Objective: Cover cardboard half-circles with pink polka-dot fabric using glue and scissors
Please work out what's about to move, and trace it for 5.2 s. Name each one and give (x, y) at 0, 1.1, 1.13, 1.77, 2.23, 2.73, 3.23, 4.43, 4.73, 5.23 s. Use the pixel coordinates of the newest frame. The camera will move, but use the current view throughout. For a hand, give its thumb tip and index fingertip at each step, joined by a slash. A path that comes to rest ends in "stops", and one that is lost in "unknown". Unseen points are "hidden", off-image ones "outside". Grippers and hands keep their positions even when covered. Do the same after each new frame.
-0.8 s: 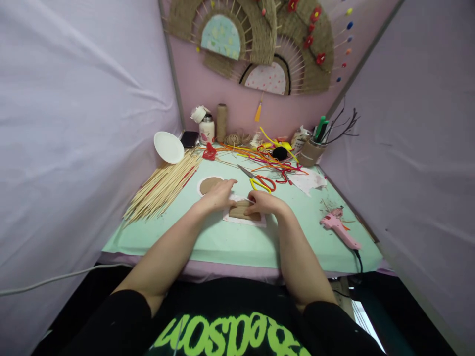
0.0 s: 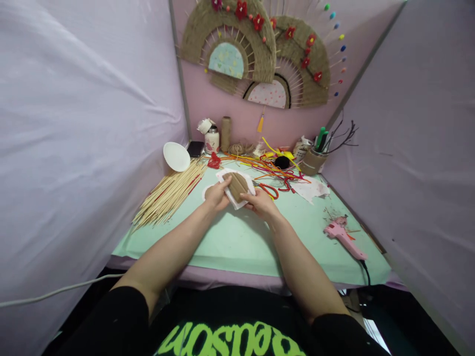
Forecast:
cardboard half-circle on pink polka-dot fabric: (237, 188) (236, 184) (236, 183) (222, 175) (209, 171) (200, 167) (203, 167) stops
scissors with yellow and red handles: (263, 188) (263, 188) (263, 188) (256, 187) (253, 187) (244, 191) (232, 196) stops
left hand: (233, 176)/(236, 176) (239, 185)/(239, 174) (238, 183)/(237, 172) (222, 173)/(222, 164) (209, 168)/(208, 158) (202, 166)/(196, 154) (205, 167)/(201, 156) (207, 168)/(203, 156) (204, 166)/(202, 157) (203, 165)/(203, 155)
right hand: (239, 195)/(239, 190) (246, 186)/(246, 186) (249, 184)/(248, 185) (261, 195)/(262, 191) (252, 192)/(256, 194) unknown

